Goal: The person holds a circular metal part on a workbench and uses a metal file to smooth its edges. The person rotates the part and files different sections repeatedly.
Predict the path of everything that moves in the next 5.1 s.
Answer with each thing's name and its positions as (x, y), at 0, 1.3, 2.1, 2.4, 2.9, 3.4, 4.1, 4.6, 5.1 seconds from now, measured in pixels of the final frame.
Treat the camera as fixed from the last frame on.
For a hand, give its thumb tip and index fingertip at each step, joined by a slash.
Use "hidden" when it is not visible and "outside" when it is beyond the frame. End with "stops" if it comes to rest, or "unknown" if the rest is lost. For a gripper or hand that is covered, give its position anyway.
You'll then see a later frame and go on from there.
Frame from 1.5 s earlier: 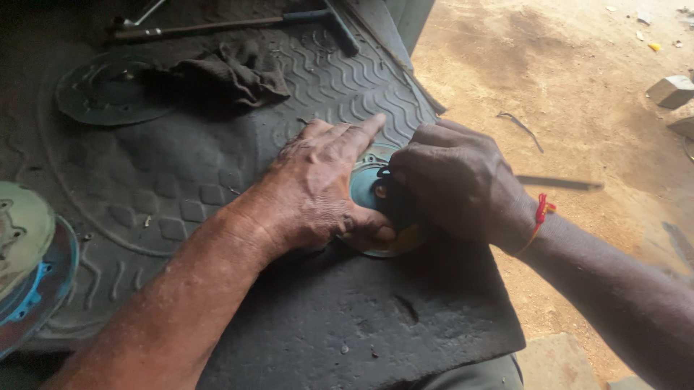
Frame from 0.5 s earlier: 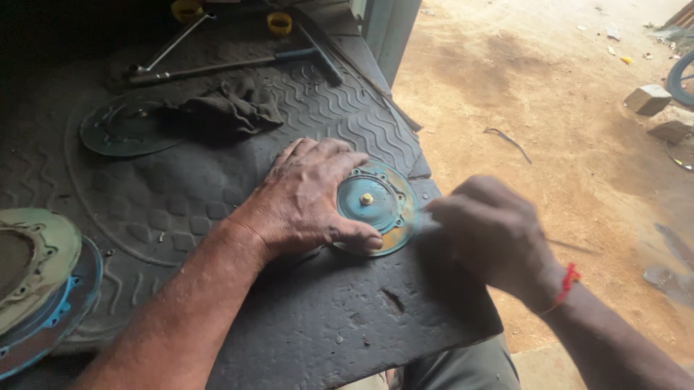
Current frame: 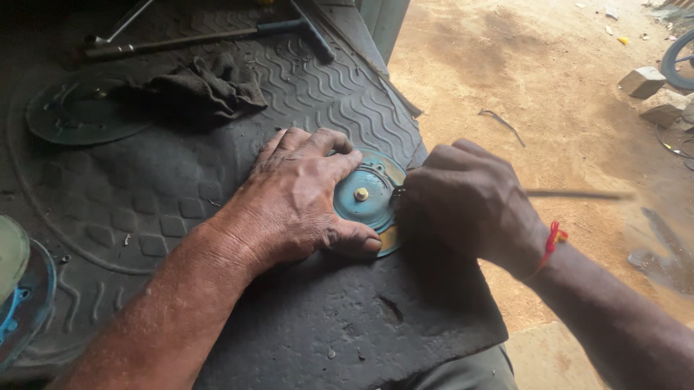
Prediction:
flat metal file blade: (534, 194) (521, 190) (531, 213) (514, 180) (513, 183) (507, 190) (536, 205) (559, 216) (519, 183)
left hand: (375, 252)/(363, 156) (374, 239)/(369, 171) (369, 235)/(367, 172) (374, 239)/(368, 170) (375, 241)/(366, 173) (374, 237)/(363, 175) (365, 237)/(355, 184) (367, 233)/(357, 183) (365, 230)/(357, 188)
right hand: (418, 194)/(415, 192) (401, 164)/(398, 166) (394, 188)/(399, 188) (386, 165)/(391, 164) (384, 166)/(391, 169) (378, 176)/(382, 173) (379, 166)/(384, 170) (410, 180)/(413, 179) (375, 173)/(377, 171)

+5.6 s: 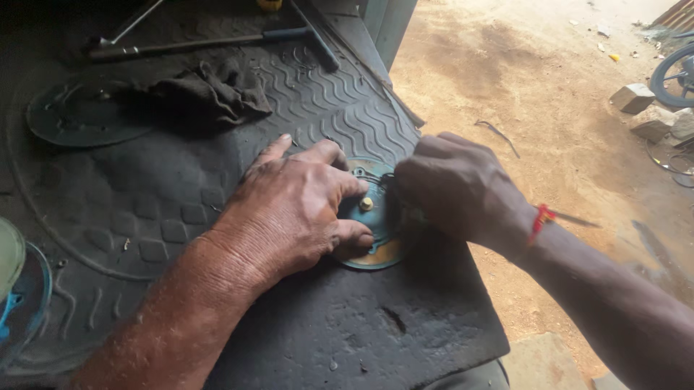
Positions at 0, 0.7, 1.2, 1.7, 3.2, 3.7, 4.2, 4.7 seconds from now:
teal rusty metal disc with brass center bolt: (369, 210) (373, 214) (373, 215) (372, 214) (378, 220) (382, 202) (391, 204) (394, 204)
flat metal file blade: (553, 213) (551, 207) (596, 249) (597, 258) (524, 249) (610, 297) (548, 234) (548, 224)
left hand: (367, 245)/(359, 199) (378, 248)/(368, 193) (370, 242)/(363, 194) (373, 244)/(363, 197) (384, 198)/(353, 185) (409, 256)/(385, 153) (417, 263)/(399, 170) (417, 262)/(403, 170)
right hand: (396, 186)/(402, 187) (440, 192)/(432, 191) (415, 214)/(428, 205) (427, 222)/(441, 216) (521, 251)/(522, 244) (486, 222)/(485, 209) (434, 179)/(440, 175) (433, 182)/(439, 182)

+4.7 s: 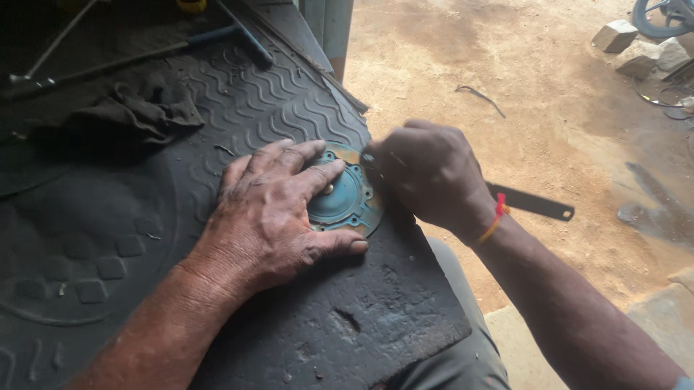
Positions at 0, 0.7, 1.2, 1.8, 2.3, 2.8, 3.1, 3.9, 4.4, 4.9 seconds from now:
teal rusty metal disc with brass center bolt: (336, 196) (337, 194) (337, 195) (336, 200) (329, 200) (335, 202) (331, 201) (330, 214) (305, 202) (316, 204)
flat metal file blade: (496, 192) (500, 194) (512, 218) (510, 219) (506, 223) (509, 208) (513, 233) (483, 202) (501, 234) (545, 253)
left hand: (367, 254)/(343, 159) (363, 254)/(339, 159) (364, 251)/(337, 159) (365, 258)/(340, 165) (361, 256)/(335, 158) (362, 262)/(338, 165) (360, 258)/(335, 160) (327, 207)/(322, 193) (298, 189)/(280, 187) (345, 263)/(319, 149)
right hand: (372, 166)/(380, 165) (378, 171)/(396, 178) (369, 168)/(385, 174) (391, 200)/(400, 203) (362, 184)/(376, 189) (378, 188)/(385, 190) (368, 200)/(376, 202) (363, 189)/(357, 183) (368, 223)/(353, 205) (389, 184)/(388, 173)

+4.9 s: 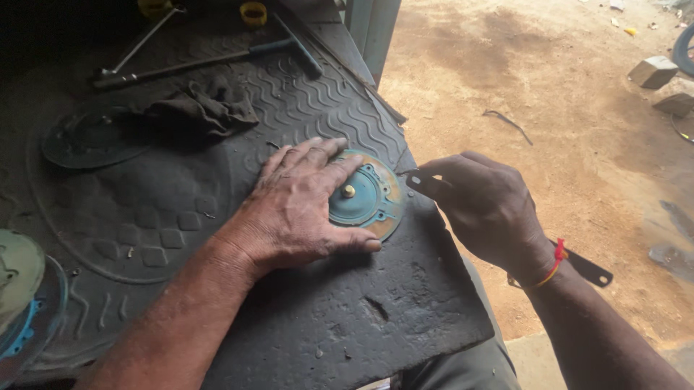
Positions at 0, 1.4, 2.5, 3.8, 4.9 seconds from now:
flat metal file blade: (566, 256) (531, 240) (623, 325) (552, 233) (533, 203)
left hand: (377, 253)/(359, 150) (381, 255)/(354, 158) (353, 200)/(352, 189) (389, 253)/(366, 163) (375, 235)/(364, 174)
right hand: (422, 184)/(422, 175) (407, 189)/(409, 197) (456, 216)/(449, 205) (426, 189)/(430, 199) (420, 189)/(419, 183)

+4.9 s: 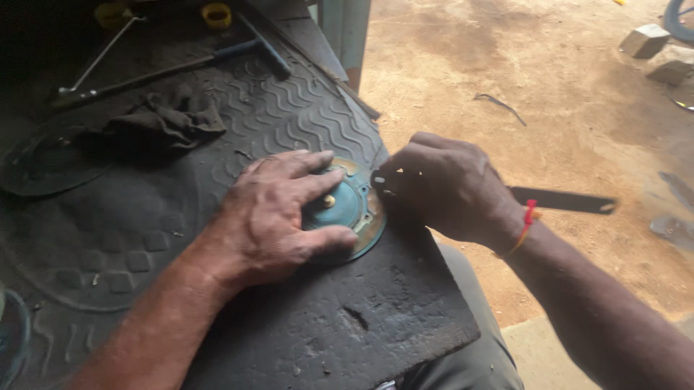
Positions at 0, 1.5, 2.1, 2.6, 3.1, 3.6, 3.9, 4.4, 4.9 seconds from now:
teal rusty metal disc with brass center bolt: (334, 208) (335, 222) (331, 221) (335, 223) (333, 222) (327, 223) stops
flat metal file blade: (518, 196) (504, 181) (501, 186) (514, 201) (507, 197) (503, 189) (509, 191) (509, 208) (498, 203)
left hand: (353, 239)/(340, 174) (332, 216)/(341, 194) (330, 217)/(339, 193) (329, 209)/(335, 194) (330, 212)/(335, 195) (329, 210)/(332, 197) (329, 210)/(332, 197) (328, 210)/(332, 199) (328, 214)/(332, 202)
right hand: (400, 187)/(399, 181) (391, 192)/(389, 187) (387, 189)/(386, 188) (381, 186)/(380, 182) (384, 187)/(385, 184) (380, 190)/(377, 186) (379, 192)/(382, 189) (374, 187)/(374, 185) (380, 193)/(379, 191)

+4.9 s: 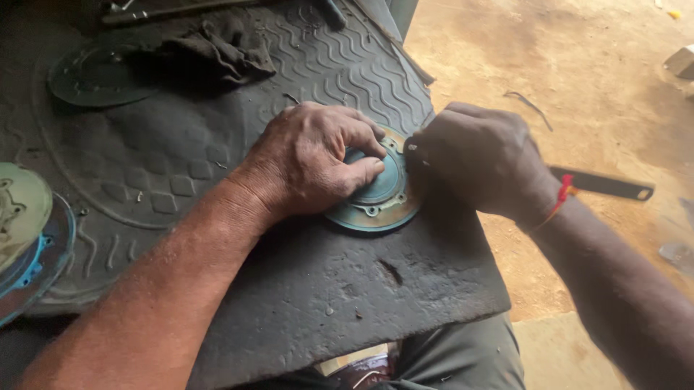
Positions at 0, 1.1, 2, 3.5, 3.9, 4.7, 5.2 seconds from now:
flat metal file blade: (557, 175) (594, 201) (584, 209) (609, 194) (596, 184) (575, 181) (574, 176)
left hand: (380, 167)/(383, 157) (386, 173)/(376, 164) (383, 172)/(373, 160) (404, 199)/(388, 132) (402, 192)/(395, 133) (403, 190)/(401, 135) (404, 189)/(399, 137)
right hand: (431, 155)/(431, 152) (457, 168)/(451, 163) (444, 181)/(429, 166) (457, 173)/(449, 161) (455, 177)/(437, 163) (451, 176)/(433, 166) (445, 167)/(431, 165)

